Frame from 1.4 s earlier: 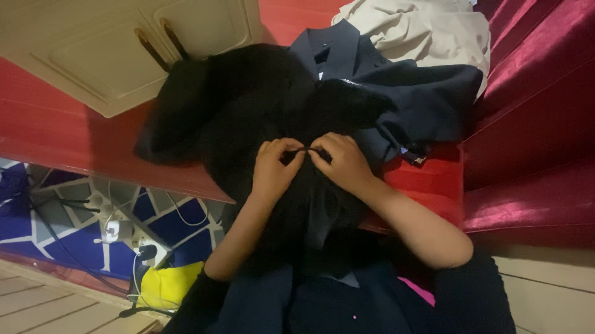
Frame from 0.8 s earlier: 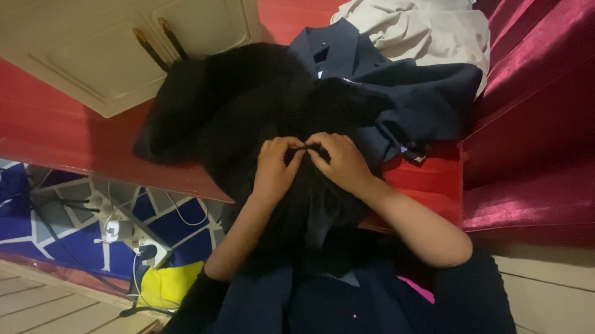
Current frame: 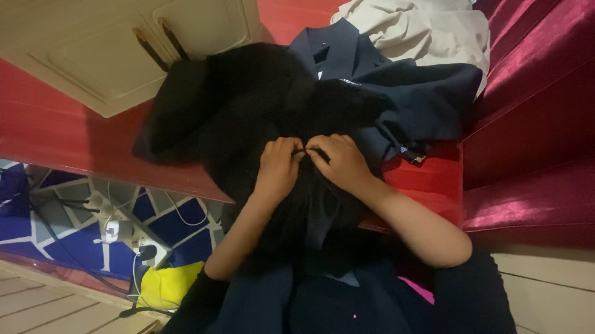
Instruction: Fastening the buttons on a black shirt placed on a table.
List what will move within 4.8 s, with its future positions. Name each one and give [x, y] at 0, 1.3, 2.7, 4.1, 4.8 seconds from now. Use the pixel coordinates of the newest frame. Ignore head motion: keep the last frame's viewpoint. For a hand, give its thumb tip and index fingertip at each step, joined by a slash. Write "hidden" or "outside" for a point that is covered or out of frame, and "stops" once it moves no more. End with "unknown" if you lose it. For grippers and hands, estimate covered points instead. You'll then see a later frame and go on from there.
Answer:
black button-up shirt: [274, 129] [275, 128] [275, 127] [307, 102] [294, 114]
left hand: [301, 154]/[299, 145] [299, 155]/[298, 146] [300, 153]/[299, 146] outside unknown
right hand: [310, 154]/[309, 148] [309, 153]/[314, 148] [311, 150]/[312, 143] [440, 98]/[450, 79] [355, 209]/[354, 204]

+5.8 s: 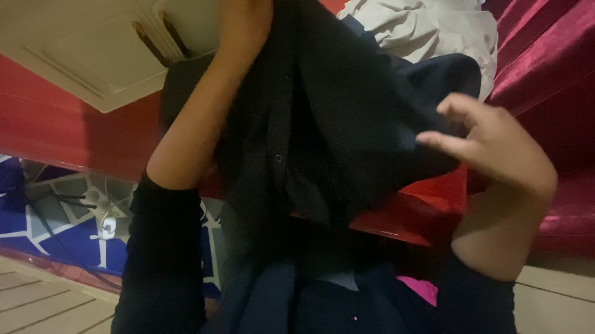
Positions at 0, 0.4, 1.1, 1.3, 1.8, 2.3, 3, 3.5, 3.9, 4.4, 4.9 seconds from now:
black button-up shirt: [302, 121] [297, 128] [284, 140] [285, 147] [278, 144] stops
right hand: [421, 144]/[433, 131] [358, 132]/[366, 94] [302, 116]/[308, 108] [302, 123]/[305, 116] [294, 135]/[301, 133] [292, 134]/[297, 129] [292, 137]/[297, 131] [292, 135]/[294, 131] [291, 139]/[296, 129] stops

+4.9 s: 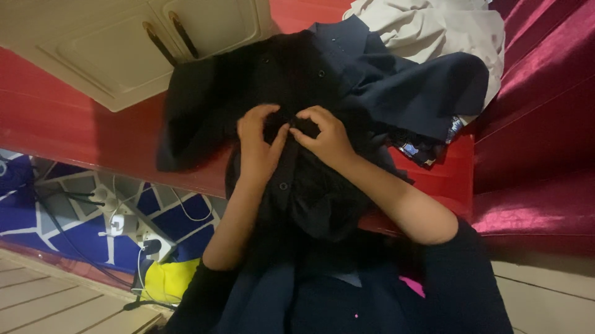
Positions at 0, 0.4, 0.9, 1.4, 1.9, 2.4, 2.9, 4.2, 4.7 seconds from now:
left hand: [284, 125]/[277, 108] [287, 128]/[288, 114] [286, 128]/[284, 120] stops
right hand: [294, 132]/[301, 117] [294, 133]/[298, 120] [296, 130]/[301, 118] [296, 130]/[302, 124] [295, 132]/[300, 124] [296, 133]/[300, 128] [293, 134]/[298, 129] [292, 136]/[295, 129] [291, 138]/[293, 127]

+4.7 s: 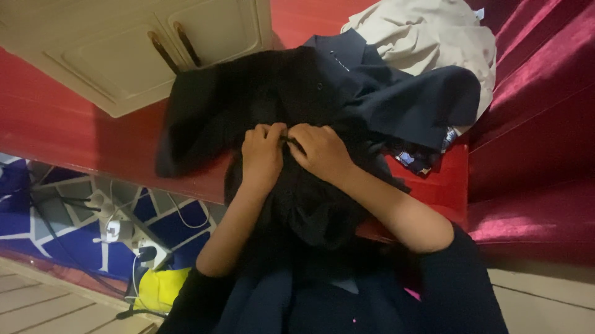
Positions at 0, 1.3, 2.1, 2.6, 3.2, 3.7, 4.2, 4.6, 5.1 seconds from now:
black button-up shirt: [283, 142] [283, 145] [282, 144] [282, 142] [285, 126] stops
left hand: [278, 140]/[284, 130] [258, 136]/[262, 127] [265, 133]/[260, 126] [277, 120]/[274, 113] [296, 49]/[296, 45] [294, 56]/[293, 49] [295, 57]/[293, 50] [297, 58]/[295, 49] [331, 86]/[344, 72]
right hand: [291, 147]/[293, 137] [318, 184]/[327, 172] [282, 178]/[292, 173] [284, 170]/[295, 164] [309, 111]/[317, 108] [307, 116]/[317, 109] [304, 122]/[311, 110] [306, 121]/[318, 107] [329, 97]/[342, 83]

